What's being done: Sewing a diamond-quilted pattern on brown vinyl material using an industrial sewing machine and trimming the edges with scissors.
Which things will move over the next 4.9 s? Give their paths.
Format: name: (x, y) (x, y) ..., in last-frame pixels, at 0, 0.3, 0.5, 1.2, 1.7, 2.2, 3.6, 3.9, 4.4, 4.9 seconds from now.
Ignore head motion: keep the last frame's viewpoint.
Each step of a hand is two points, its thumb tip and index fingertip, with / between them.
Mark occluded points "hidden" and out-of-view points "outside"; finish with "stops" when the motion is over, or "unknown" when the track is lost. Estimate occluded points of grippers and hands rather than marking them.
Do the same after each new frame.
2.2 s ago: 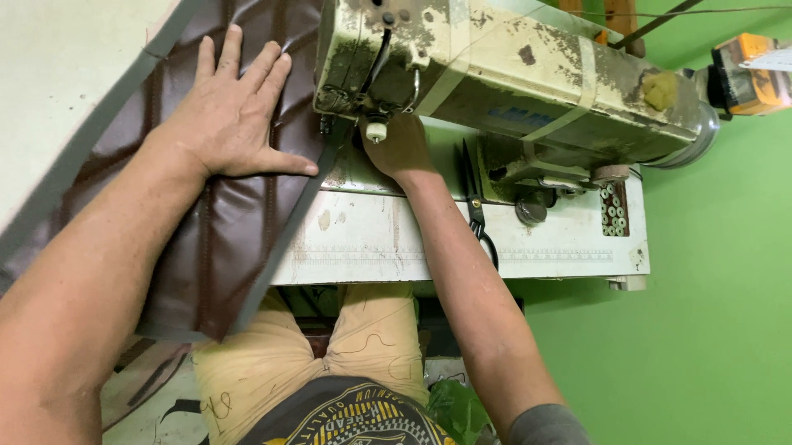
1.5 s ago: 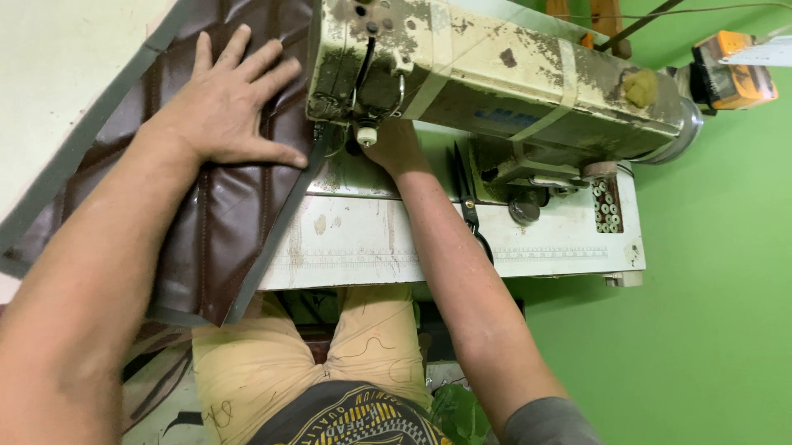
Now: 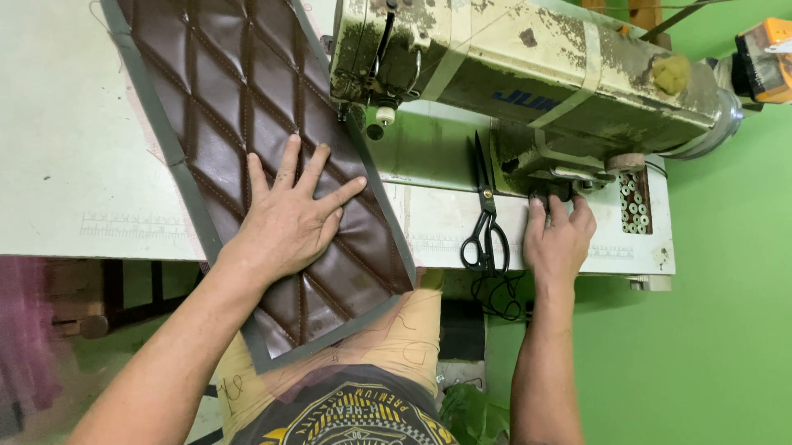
brown diamond-quilted vinyl panel: (260, 155) (257, 151) (257, 154) (260, 153) (255, 152) (258, 147) (273, 99) (274, 85) (282, 70) (280, 49)
left hand: (340, 214)/(365, 179) (339, 214)/(364, 178) (336, 217)/(324, 161) (317, 226)/(311, 159) (328, 220)/(323, 159) (325, 232)/(338, 172) (328, 189)/(321, 116) (324, 185)/(317, 117) (317, 170)/(300, 102) (311, 143)/(297, 74)
right hand: (537, 202)/(553, 196) (542, 198)/(556, 191) (438, 198)/(425, 175) (365, 241)/(340, 225) (374, 325)/(358, 325) (365, 244)/(362, 210) (363, 200)/(365, 164) (363, 190)/(365, 156) (367, 168)/(365, 146) (371, 139)/(369, 112)

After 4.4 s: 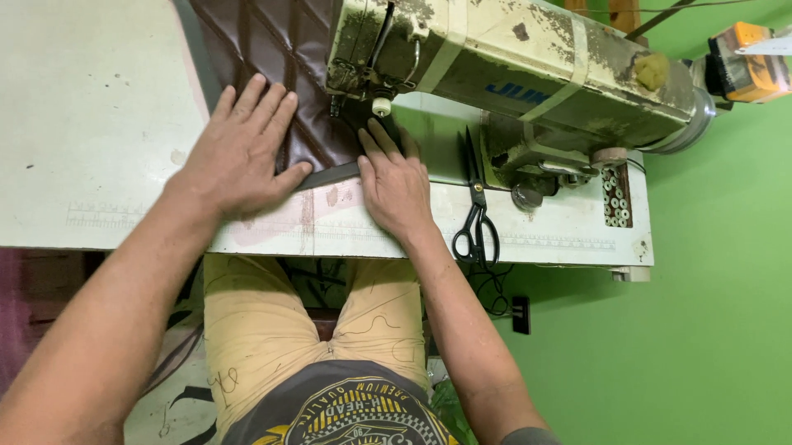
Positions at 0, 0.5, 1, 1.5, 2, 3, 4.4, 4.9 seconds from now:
brown diamond-quilted vinyl panel: (278, 59) (277, 39) (267, 20) (184, 26) (157, 13) (108, 69) (44, 191) (44, 202)
left hand: (314, 161)/(296, 93) (308, 133)/(293, 64) (310, 107)/(291, 39) (272, 128)/(256, 83) (310, 94)/(319, 58) (313, 124)/(301, 82) (245, 171)/(206, 127) (250, 181)/(235, 168)
right hand: (363, 160)/(360, 139) (366, 132)/(364, 105) (370, 103)/(386, 126) (697, 168)/(691, 151) (690, 66)/(689, 78) (702, 114)/(686, 131) (704, 133)/(681, 150) (695, 157)/(700, 156)

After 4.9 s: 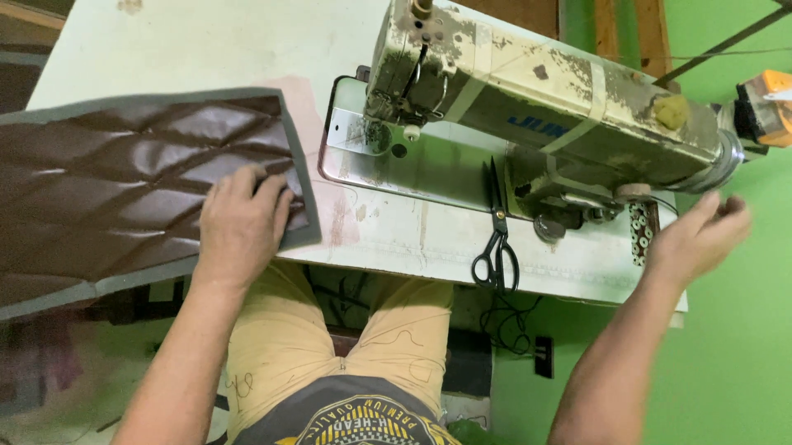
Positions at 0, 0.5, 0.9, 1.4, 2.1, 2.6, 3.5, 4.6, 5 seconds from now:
brown diamond-quilted vinyl panel: (124, 198) (117, 198) (117, 214) (113, 225) (135, 229) (146, 233) (172, 250) (209, 235) (212, 231)
black tailor's scissors: (499, 222) (498, 225) (419, 324) (348, 280) (354, 271) (358, 268) (368, 247) stops
left hand: (289, 194)/(278, 182) (287, 262)/(292, 246) (295, 240)/(304, 220) (302, 251)/(308, 233) (316, 262)/(322, 243) (325, 271)/(332, 254) (341, 299)/(353, 283) (305, 138)/(289, 154) (297, 148)/(300, 150)
right hand: (720, 198)/(726, 199) (481, 272)/(501, 265) (436, 369)/(423, 358) (360, 318)/(365, 322) (363, 312)/(367, 313) (366, 314)/(372, 313) (375, 290)/(377, 291) (379, 297)/(386, 290) (383, 297)/(389, 289)

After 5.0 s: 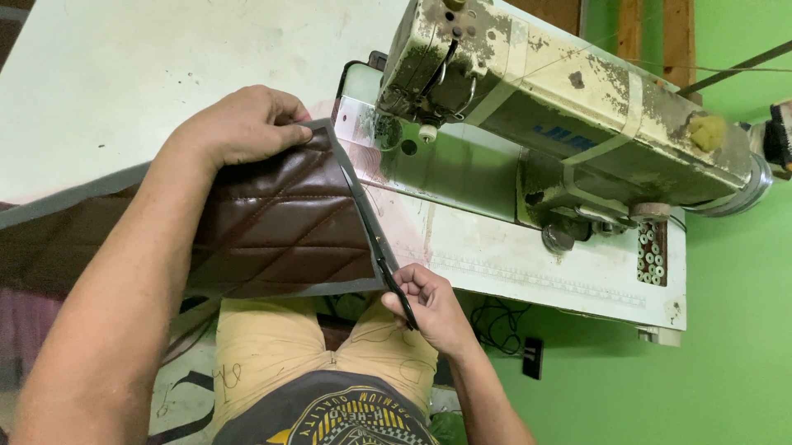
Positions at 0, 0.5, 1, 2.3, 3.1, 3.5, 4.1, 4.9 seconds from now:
brown diamond-quilted vinyl panel: (208, 222) (212, 224) (214, 227) (227, 228) (194, 203) (189, 203) (179, 204) (229, 140)
black tailor's scissors: (379, 250) (383, 236) (379, 224) (362, 183) (439, 236) (477, 205) stops
grey foam strip: hidden hidden hidden (369, 165) (369, 165) (369, 165) (319, 111) hidden
left hand: (304, 137)/(307, 139) (308, 137)/(316, 136) (304, 134)/(311, 134) (318, 151)/(323, 144) (166, 38)/(160, 42) unknown
right hand: (384, 300)/(391, 291) (391, 286)/(393, 280) (386, 279)/(393, 273) (374, 231)/(381, 232) (443, 283)/(463, 282) (463, 245)/(487, 242) (348, 179)/(368, 174) (511, 427)/(517, 420)

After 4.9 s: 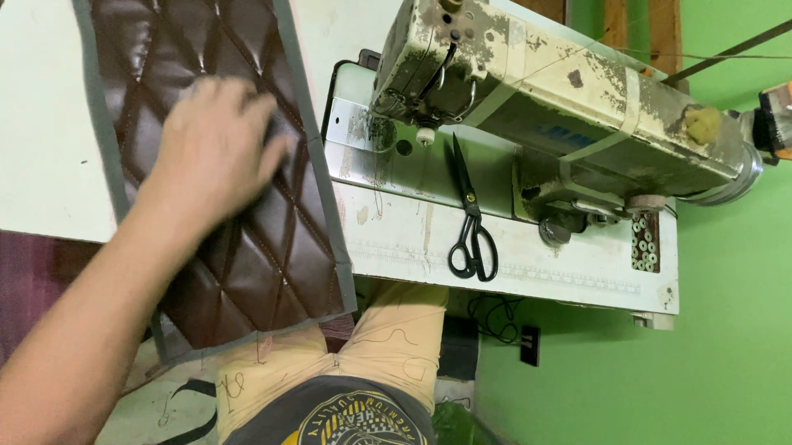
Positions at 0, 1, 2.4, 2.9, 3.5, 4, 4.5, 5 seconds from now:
brown diamond-quilted vinyl panel: (217, 155) (218, 164) (238, 166) (241, 170) (249, 180) (248, 185) (247, 194) (245, 205)
black tailor's scissors: (471, 206) (466, 276) (382, 326) (379, 318) (374, 303) (369, 291) (363, 278) (356, 269)
left hand: (298, 152)/(272, 111) (336, 290)/(341, 295) (353, 277)/(367, 304) (356, 292)/(366, 319) (356, 307)/(360, 335) (354, 323)/(360, 349) (351, 343)/(358, 357) (348, 357)/(356, 384)
right hand: (511, 424)/(516, 417) (471, 310)/(474, 273) (390, 382)/(378, 352) (383, 364)/(369, 335) (376, 354)/(362, 326) (370, 344)/(355, 319) (362, 328)/(350, 305) (358, 314)/(343, 289)

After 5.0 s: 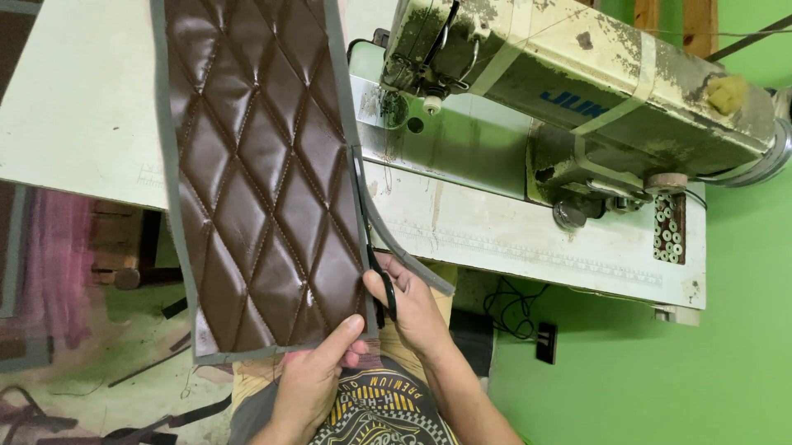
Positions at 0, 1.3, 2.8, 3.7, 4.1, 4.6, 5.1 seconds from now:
brown diamond-quilted vinyl panel: (262, 167) (247, 179) (242, 201) (249, 212) (255, 218) (252, 215) (184, 109)
black tailor's scissors: (365, 225) (345, 197) (333, 148) (338, 111) (345, 97) (344, 84) (353, 112)
left hand: (358, 318)/(365, 344) (341, 337)/(344, 370) (327, 373)/(328, 405) (330, 394)/(325, 431) (330, 399)/(325, 435) (328, 398)/(322, 431) (340, 271)/(379, 273)
right hand: (367, 272)/(355, 252) (341, 232)/(332, 223) (322, 172)/(323, 184) (327, 130)/(331, 147) (330, 107)/(337, 135) (330, 102)/(344, 121) (341, 129)/(348, 145)

